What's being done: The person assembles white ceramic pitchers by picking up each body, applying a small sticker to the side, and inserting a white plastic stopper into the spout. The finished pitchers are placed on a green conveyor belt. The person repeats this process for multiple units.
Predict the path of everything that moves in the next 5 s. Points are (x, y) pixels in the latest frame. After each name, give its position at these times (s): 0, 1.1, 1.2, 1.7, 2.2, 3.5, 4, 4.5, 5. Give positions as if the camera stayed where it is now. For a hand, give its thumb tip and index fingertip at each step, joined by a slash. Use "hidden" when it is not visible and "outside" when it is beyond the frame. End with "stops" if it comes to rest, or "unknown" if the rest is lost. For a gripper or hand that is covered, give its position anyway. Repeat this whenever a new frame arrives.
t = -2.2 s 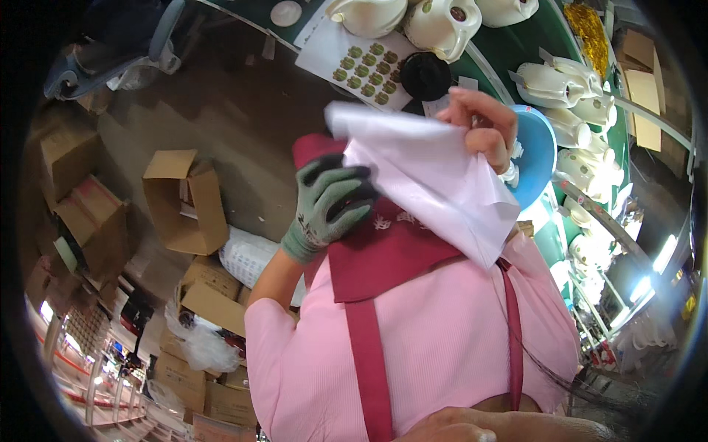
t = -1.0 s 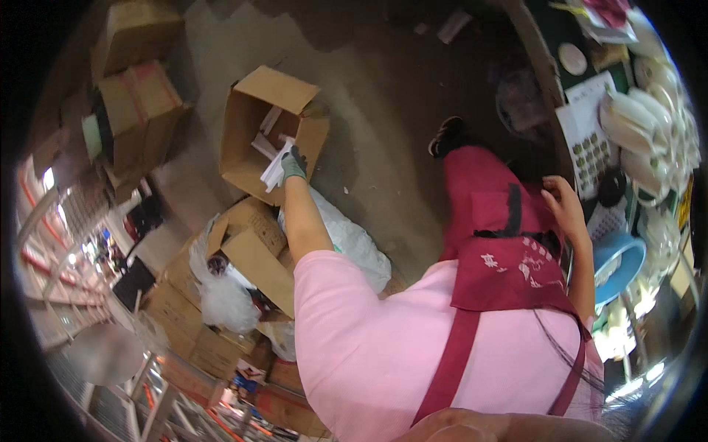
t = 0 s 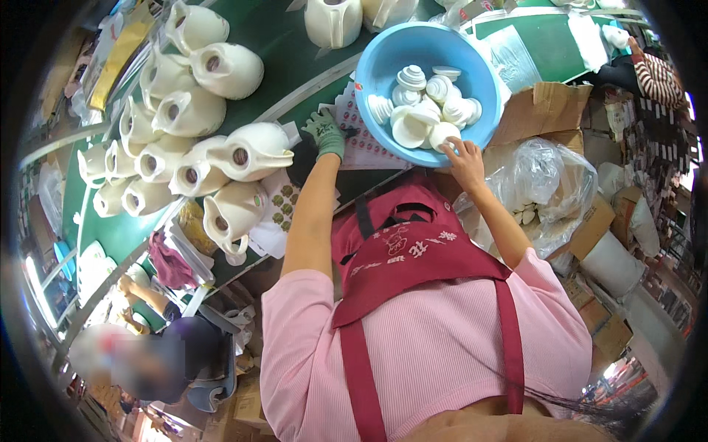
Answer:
sheet of red and green stickers: (360, 138) (286, 217) (291, 222) (302, 261) (309, 275) (316, 270) (301, 275) (284, 280) (293, 274)
left hand: (348, 131)/(320, 113) (270, 244)/(233, 223) (269, 248)/(242, 226) (255, 262)/(252, 254) (307, 267)/(296, 236) (313, 261)/(308, 242) (309, 266)/(291, 239) (286, 251)/(282, 232) (297, 240)/(299, 226)
right hand: (451, 160)/(439, 145) (346, 202)/(334, 169) (345, 213)/(333, 181) (345, 216)/(350, 202) (331, 248)/(336, 229) (324, 246)/(333, 232) (347, 246)/(341, 249) (323, 220)/(303, 207) (332, 212)/(317, 210)

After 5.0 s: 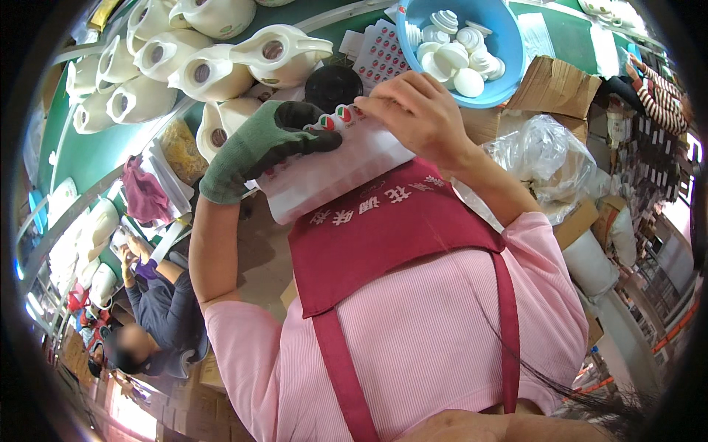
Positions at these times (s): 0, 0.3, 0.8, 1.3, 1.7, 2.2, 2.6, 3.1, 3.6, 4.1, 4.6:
sheet of red and green stickers: (335, 164) (337, 170) (340, 155) (321, 111) stops
white pitcher with tag: (281, 55) (281, 55) (281, 55) (278, 60) (239, 62) (319, 133) (322, 133) (322, 135) (326, 41) (310, 22) (310, 22)
small red and green sticker: hidden hidden hidden (399, 70) (416, 52) (414, 88) (386, 135) (376, 142) hidden hidden hidden
small red and green sticker: hidden hidden hidden (405, 81) (401, 68) (393, 42) (385, 79) (376, 89) hidden hidden hidden
small red and green sticker: hidden hidden hidden hidden (433, 26) (379, 27) (365, 53) (358, 59) hidden hidden hidden
left hand: (326, 142)/(326, 131) (332, 142)/(334, 138) (323, 126)/(311, 121) (264, 55)/(266, 23) (211, 69)/(199, 40) (297, 69)/(301, 38) (301, 69)/(311, 39) (305, 71)/(318, 43) (286, 33)/outside outside outside
right hand: (376, 114)/(363, 105) (373, 129)/(362, 123) (392, 109)/(387, 100) (415, 74)/(404, 69) (422, 52)/(421, 49) (418, 66)/(405, 70) (385, 129)/(390, 122) (377, 138)/(382, 128) (413, 57)/(451, 29) (410, 57)/(423, 35) (423, 50)/(434, 33)

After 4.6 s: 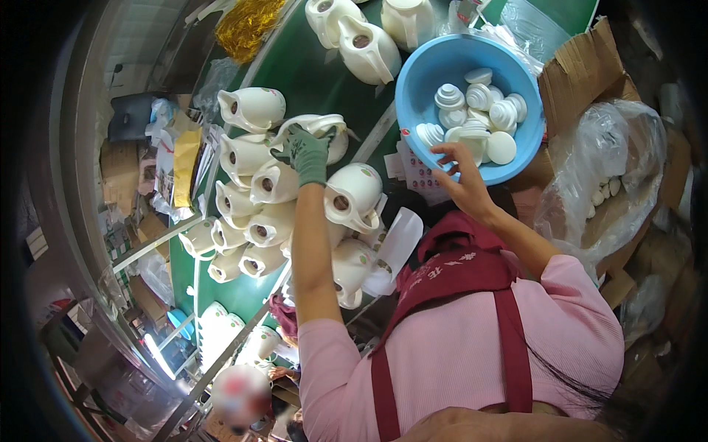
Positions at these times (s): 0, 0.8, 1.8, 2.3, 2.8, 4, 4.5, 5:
white pitcher with tag: (315, 138) (384, 230) (410, 246) (395, 229) (379, 144) (374, 149) stops
white pitcher with tag: (252, 108) (252, 108) (252, 108) (252, 108) (252, 108) (367, 243) (405, 256) hidden
small red and green sticker: hidden (445, 233) (423, 293) (431, 251) hidden hidden hidden hidden
small red and green sticker: hidden (437, 215) hidden hidden hidden hidden (423, 305) (420, 309)
left hand: (328, 132)/(291, 125) (340, 199)/(345, 188) (373, 212)/(373, 198) (353, 194)/(347, 186) (378, 154)/(371, 127) (313, 218)/(314, 200) (365, 221)/(370, 209) unknown
right hand: (436, 173)/(435, 151) (451, 227)/(445, 196) (427, 287)/(411, 277) (425, 244)/(440, 197) (456, 167)/(462, 143) (386, 288)/(363, 262) (428, 300)/(403, 284) (421, 301)/(390, 292)

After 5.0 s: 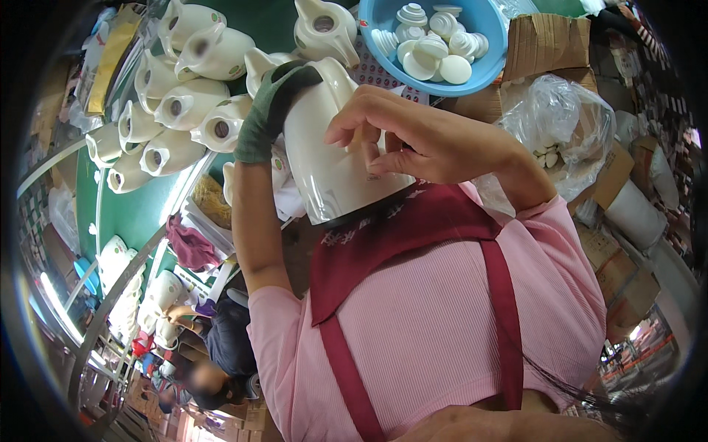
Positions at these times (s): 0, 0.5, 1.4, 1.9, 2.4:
right hand: (372, 166)/(333, 137) (363, 175)/(330, 146) (408, 51)/(421, 29) (405, 45)/(420, 36) outside/(316, 9)

